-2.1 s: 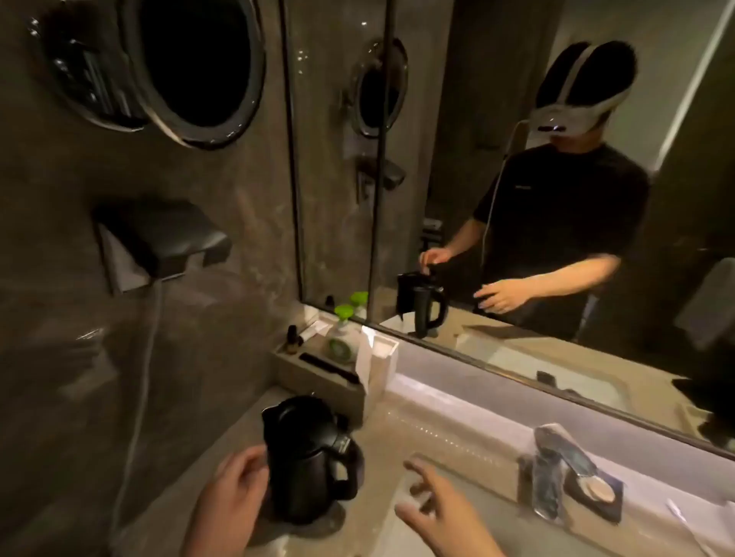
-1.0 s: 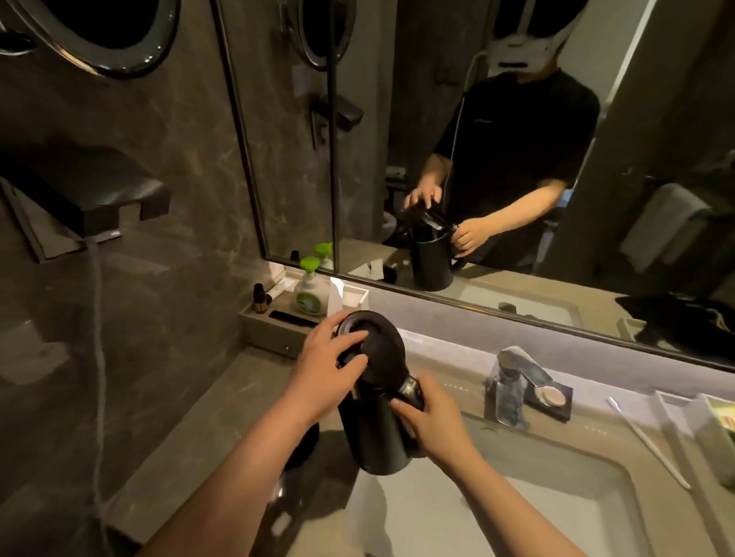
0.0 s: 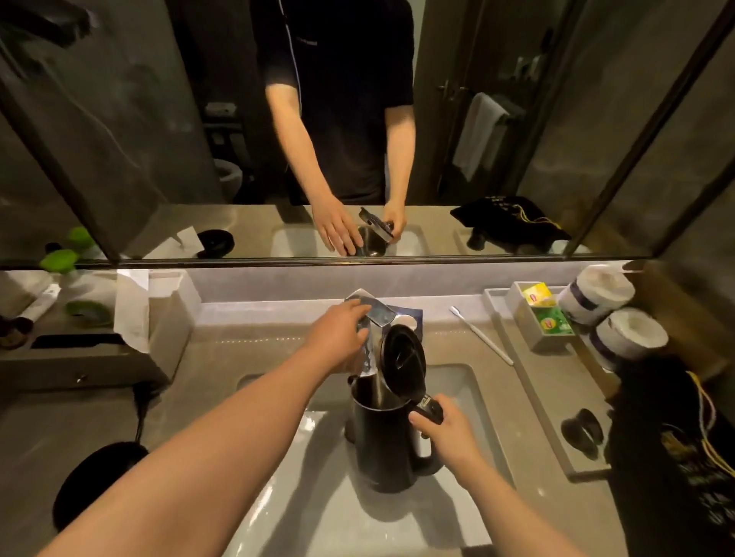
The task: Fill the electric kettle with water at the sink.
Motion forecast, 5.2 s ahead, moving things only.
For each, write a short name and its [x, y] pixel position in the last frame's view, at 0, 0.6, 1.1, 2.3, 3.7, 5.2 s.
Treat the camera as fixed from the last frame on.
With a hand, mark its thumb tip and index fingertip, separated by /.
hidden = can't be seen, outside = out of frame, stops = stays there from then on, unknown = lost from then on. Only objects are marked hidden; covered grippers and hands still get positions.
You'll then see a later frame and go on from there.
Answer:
black electric kettle: [386, 427] [380, 411] [380, 414] [371, 421] stops
left hand: [367, 329]/[370, 307] [386, 320]/[381, 313] [378, 308]/[373, 308] [361, 331]/[373, 303] stops
right hand: [409, 418]/[417, 416] [405, 399]/[409, 392] [404, 399]/[410, 395] [395, 408]/[403, 407] stops

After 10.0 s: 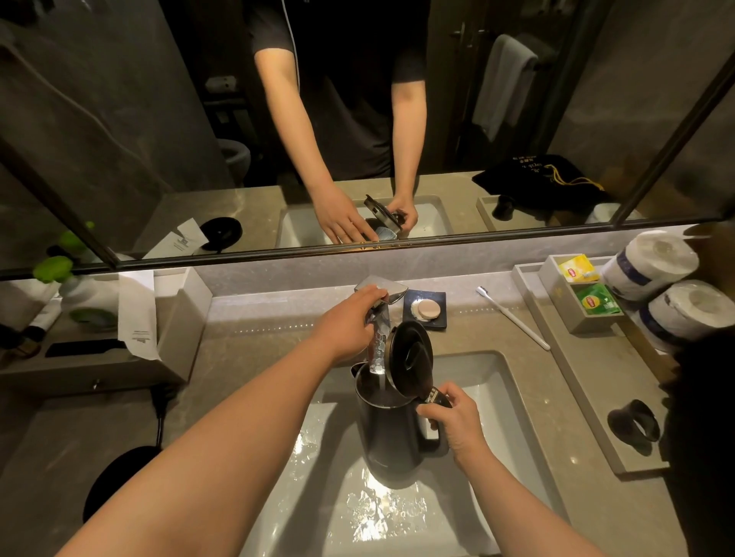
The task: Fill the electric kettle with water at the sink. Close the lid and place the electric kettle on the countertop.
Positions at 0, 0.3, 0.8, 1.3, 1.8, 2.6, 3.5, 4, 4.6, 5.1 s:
black electric kettle: [390, 420] [392, 421] [392, 421] [391, 418] [392, 420] [392, 421] [406, 436] [377, 455] [321, 466] [136, 524]
left hand: [371, 325]/[385, 290] [371, 325]/[385, 289] [371, 324]/[386, 289] [372, 325]/[386, 290] [372, 325]/[385, 289] [364, 316]/[393, 292] [390, 366]/[397, 336] [328, 414]/[331, 381] [256, 424]/[249, 382] [43, 517]/[29, 498]
right hand: [417, 411]/[434, 409] [417, 412]/[434, 409] [418, 411]/[435, 408] [418, 409]/[435, 406] [419, 412]/[435, 408] [418, 414]/[433, 409] [432, 438]/[449, 428] [421, 453]/[438, 435] [372, 449]/[391, 425] [191, 480]/[197, 452]

